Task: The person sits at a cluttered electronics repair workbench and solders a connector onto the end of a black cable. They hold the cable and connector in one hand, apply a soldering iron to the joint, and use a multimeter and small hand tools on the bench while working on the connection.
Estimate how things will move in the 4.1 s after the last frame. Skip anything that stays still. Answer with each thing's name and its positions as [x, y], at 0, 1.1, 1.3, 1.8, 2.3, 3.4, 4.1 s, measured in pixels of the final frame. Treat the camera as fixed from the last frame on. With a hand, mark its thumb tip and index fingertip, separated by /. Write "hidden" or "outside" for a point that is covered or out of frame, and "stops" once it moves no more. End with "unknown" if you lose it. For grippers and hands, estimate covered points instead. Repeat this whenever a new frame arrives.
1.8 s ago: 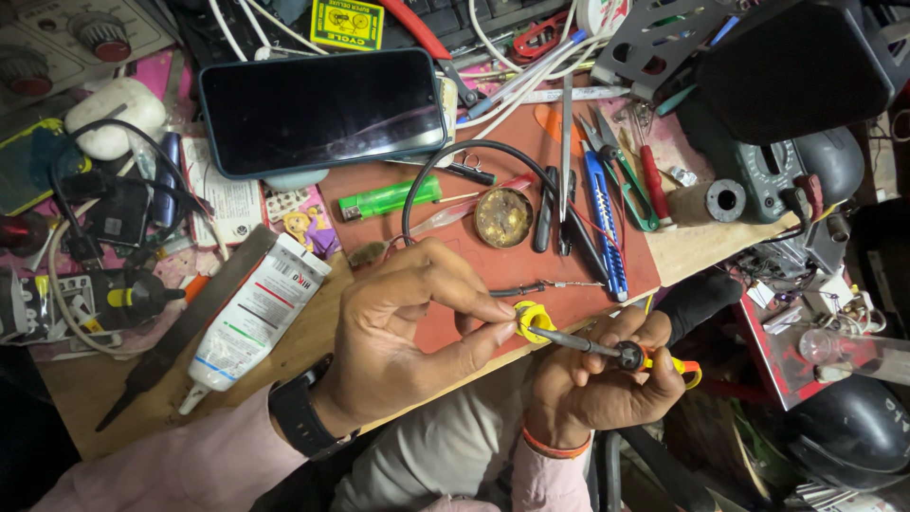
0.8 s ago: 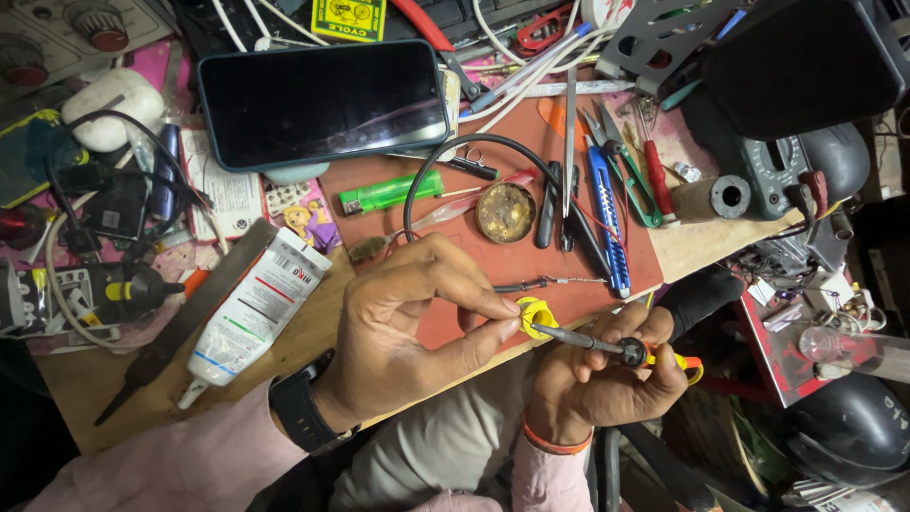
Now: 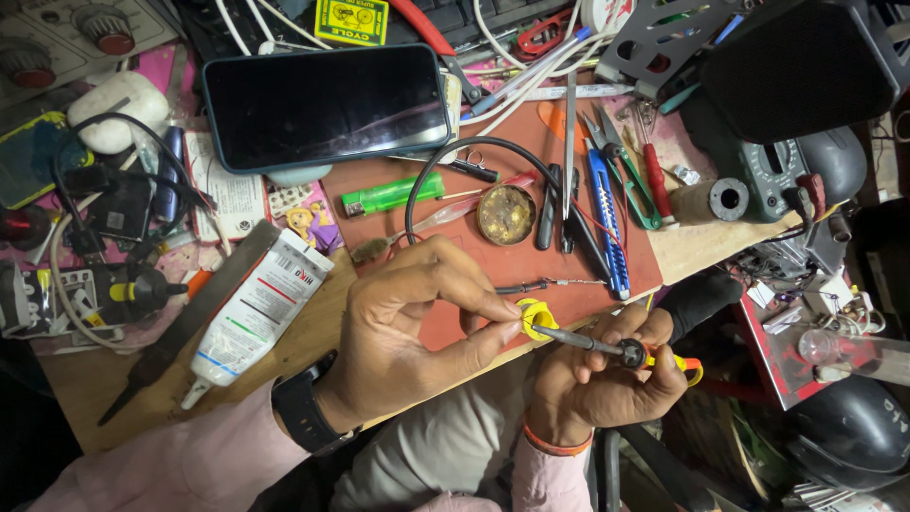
soldering iron with yellow and red handle: [634, 354] [828, 375] outside outside outside stops
black box speaker: [796, 65] [796, 65] [796, 65] [796, 65] [796, 65] outside outside
left hand: [510, 337]/[508, 314] [500, 332]/[499, 312] [490, 321]/[491, 297] [472, 316]/[475, 296] [499, 335]/[499, 313] [502, 333]/[505, 318] [501, 341]/[504, 325]
right hand: [678, 353]/[640, 350] [876, 387]/[839, 386] outside outside outside outside [849, 158]/[856, 142]

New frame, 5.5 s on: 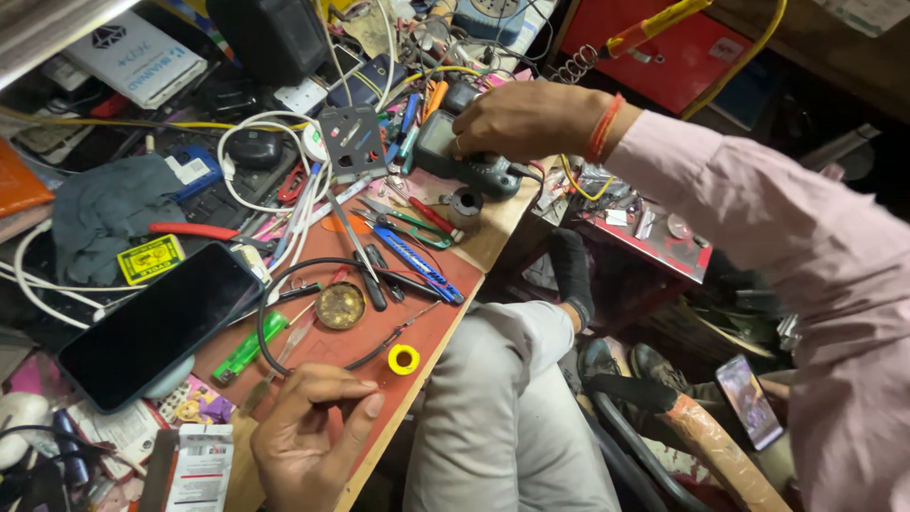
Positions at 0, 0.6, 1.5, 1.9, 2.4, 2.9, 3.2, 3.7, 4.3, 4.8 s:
black multimeter probe: hidden hidden hidden hidden hidden hidden hidden hidden [536, 380] [405, 413]
red multimeter probe: hidden hidden hidden hidden hidden hidden hidden hidden [573, 364] [422, 379]
left hand: [375, 402]/[366, 388] [372, 406]/[362, 391] [370, 407]/[361, 393] [371, 405]/[363, 389] [377, 401]/[364, 387] [466, 376]/[462, 359] [503, 361]/[499, 344] [349, 420]/[339, 405] [436, 458]/[445, 451] [383, 445]/[394, 450]
right hand: [481, 147]/[448, 156] [475, 143]/[494, 129] [479, 136]/[469, 131] [502, 158]/[500, 148] [503, 254]/[505, 232] [591, 251]/[597, 254] [619, 300]/[624, 287] [626, 269]/[627, 277] [648, 326]/[663, 305] [494, 497]/outside

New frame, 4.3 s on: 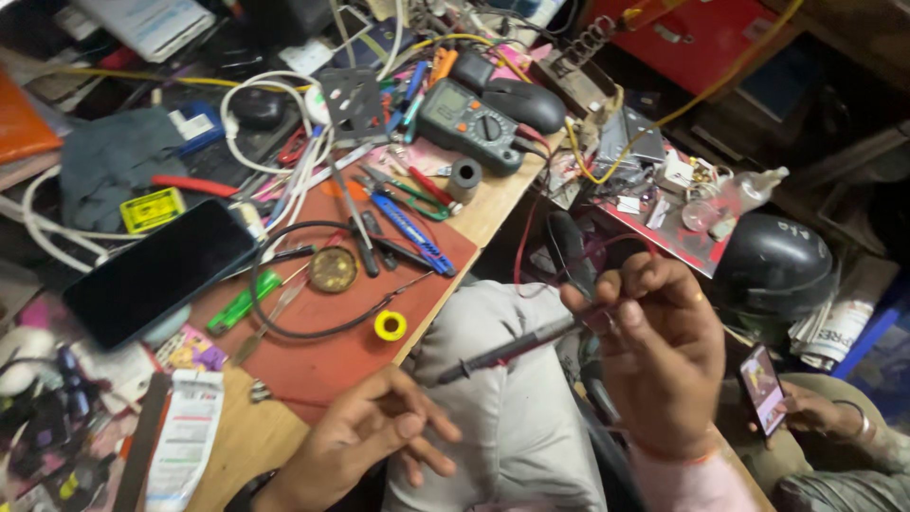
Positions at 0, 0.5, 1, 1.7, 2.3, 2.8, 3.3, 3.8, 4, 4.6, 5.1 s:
black multimeter probe: [509, 351] [380, 374] [352, 342] [354, 347] [420, 375] [411, 361] [497, 301] [425, 381] [414, 379] stops
red multimeter probe: [547, 338] [400, 343] [392, 359] [619, 276] [448, 355] [458, 341] [509, 284] [453, 378] [444, 376] stops
thin red wire with small switch: hidden hidden [311, 363] [313, 364] [336, 382] [336, 378] [308, 352] [306, 352] [299, 349] stops
left hand: [409, 420]/[420, 415] [352, 400]/[364, 406] [390, 409]/[386, 404] [385, 422]/[372, 414] [428, 457]/[420, 441] [425, 449]/[409, 439] [388, 383]/[394, 369] [364, 375]/[372, 353] [358, 375]/[366, 353] [357, 377]/[369, 351] [357, 380]/[367, 359]
right hand: [626, 307]/[643, 286] [463, 462]/[479, 478] [502, 411]/[492, 394] [633, 286]/[586, 263] [460, 360]/[433, 346] [444, 379]/[419, 343] [501, 303]/[486, 297] [432, 386]/[424, 370] [422, 387]/[415, 367] stops

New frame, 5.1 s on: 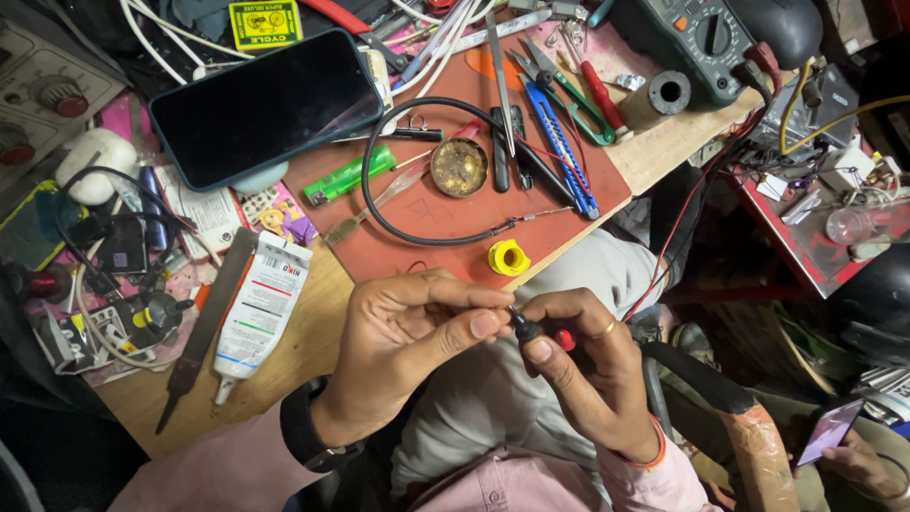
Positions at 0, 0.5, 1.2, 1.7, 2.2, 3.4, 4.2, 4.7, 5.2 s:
black multimeter probe: [525, 330] [521, 330] [521, 329] [520, 328] [519, 327] [502, 320] [506, 355] stops
thin red wire with small switch: [417, 263] [415, 261] [405, 263] [406, 259] [409, 254] [415, 243] [412, 243] stops
left hand: [485, 323]/[500, 301] [483, 319]/[498, 295] [484, 323]/[495, 300] [483, 322]/[495, 299] [484, 322]/[495, 297] [483, 307]/[485, 285] [485, 313]/[489, 293] stops
right hand: [534, 346]/[528, 319] [529, 344]/[527, 317] [529, 343]/[526, 316] [529, 342]/[525, 314] [528, 340]/[526, 316] [500, 331]/[521, 318] [519, 306]/[516, 277] [528, 321]/[490, 278] [534, 324]/[495, 278]

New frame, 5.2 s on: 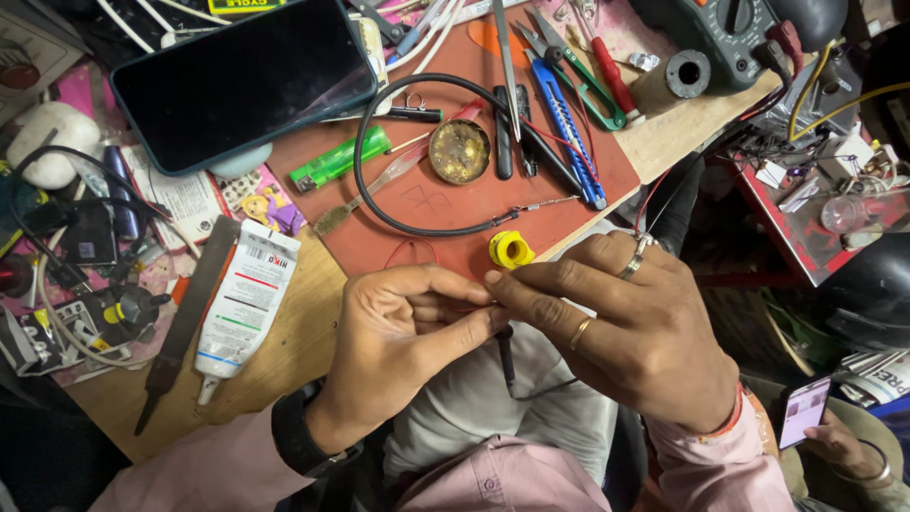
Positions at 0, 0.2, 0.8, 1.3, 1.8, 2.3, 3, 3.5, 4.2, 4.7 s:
black multimeter probe: [506, 356] [516, 338] hidden hidden hidden hidden hidden hidden hidden hidden
yellow solder spool: [510, 249] [510, 249] [510, 249] [514, 249] [561, 188] [486, 55] stops
black cable with small circuit board: [370, 105] [370, 105] [370, 105] [370, 105] [371, 101] [378, 97] [386, 96] [385, 96] [369, 106] [362, 108]
thin red wire with small switch: [409, 242] [409, 247] [417, 236] [391, 190] [397, 195] [404, 200] stops
left hand: [486, 319]/[490, 296] [493, 323]/[498, 302] [432, 231]/[423, 213] [484, 259]/[473, 245] [483, 250]/[487, 207] [525, 247]/[538, 187] [523, 252]/[536, 200] [525, 251]/[542, 207] [532, 294]/[531, 264] [515, 275]/[521, 254]
right hand: [542, 325]/[503, 278] [502, 352]/[507, 281] [665, 241]/[642, 215] [527, 280]/[540, 226] [576, 204]/[598, 157] [585, 193]/[597, 167] [590, 238]/[591, 210] [593, 226]/[597, 209] [551, 300]/[557, 281] unknown

